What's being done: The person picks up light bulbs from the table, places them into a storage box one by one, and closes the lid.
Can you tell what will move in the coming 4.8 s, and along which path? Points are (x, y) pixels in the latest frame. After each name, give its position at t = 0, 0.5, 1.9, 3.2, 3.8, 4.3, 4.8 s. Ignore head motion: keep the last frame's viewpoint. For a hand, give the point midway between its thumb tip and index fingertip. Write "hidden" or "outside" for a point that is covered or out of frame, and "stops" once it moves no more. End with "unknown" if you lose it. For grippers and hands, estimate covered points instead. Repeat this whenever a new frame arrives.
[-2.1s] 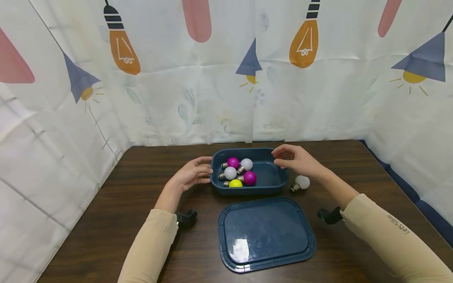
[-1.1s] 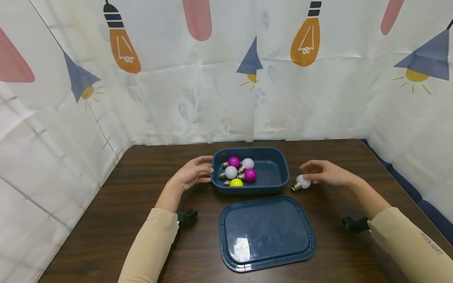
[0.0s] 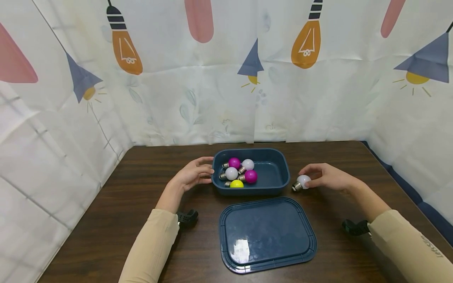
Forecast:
white light bulb: (302, 182) (306, 175) (290, 164) (261, 178) (259, 179) (257, 181) (256, 182)
right hand: (298, 181) (302, 174) (285, 163) (256, 177) (253, 180) stops

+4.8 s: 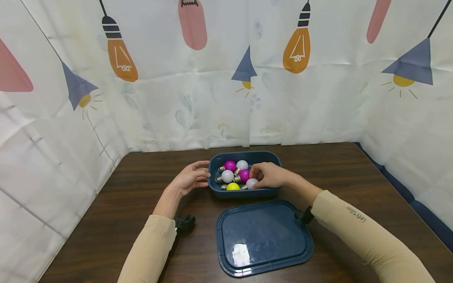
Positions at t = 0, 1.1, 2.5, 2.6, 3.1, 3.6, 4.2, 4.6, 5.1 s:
left hand: (202, 168) (202, 170) (201, 206) (203, 209) (207, 218) (211, 221) stops
right hand: (245, 185) (259, 173) (294, 196) (294, 200) (295, 210) (296, 213) stops

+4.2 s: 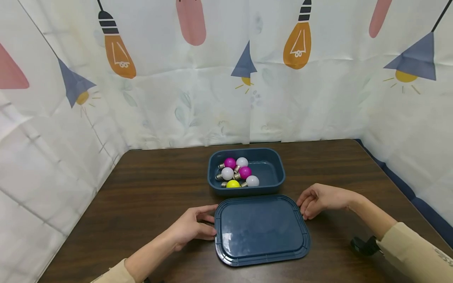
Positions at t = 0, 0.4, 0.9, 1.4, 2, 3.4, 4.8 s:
dark blue plastic lid: (262, 230) (261, 228) (264, 232) (267, 226) (264, 210) (255, 178) (253, 162)
left hand: (210, 221) (210, 220) (211, 223) (209, 223) (208, 210) (201, 181) (202, 161)
right hand: (298, 212) (297, 212) (298, 214) (300, 206) (297, 188) (290, 166) (290, 152)

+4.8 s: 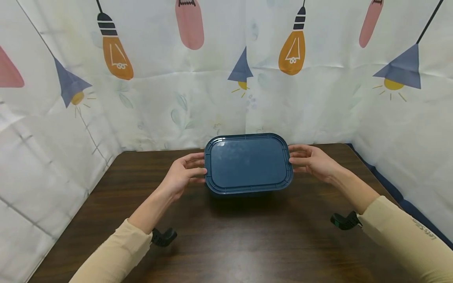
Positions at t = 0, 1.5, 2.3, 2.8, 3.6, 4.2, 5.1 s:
right hand: (284, 154) (286, 149) (282, 158) (282, 156) (280, 157) (277, 160) (271, 164)

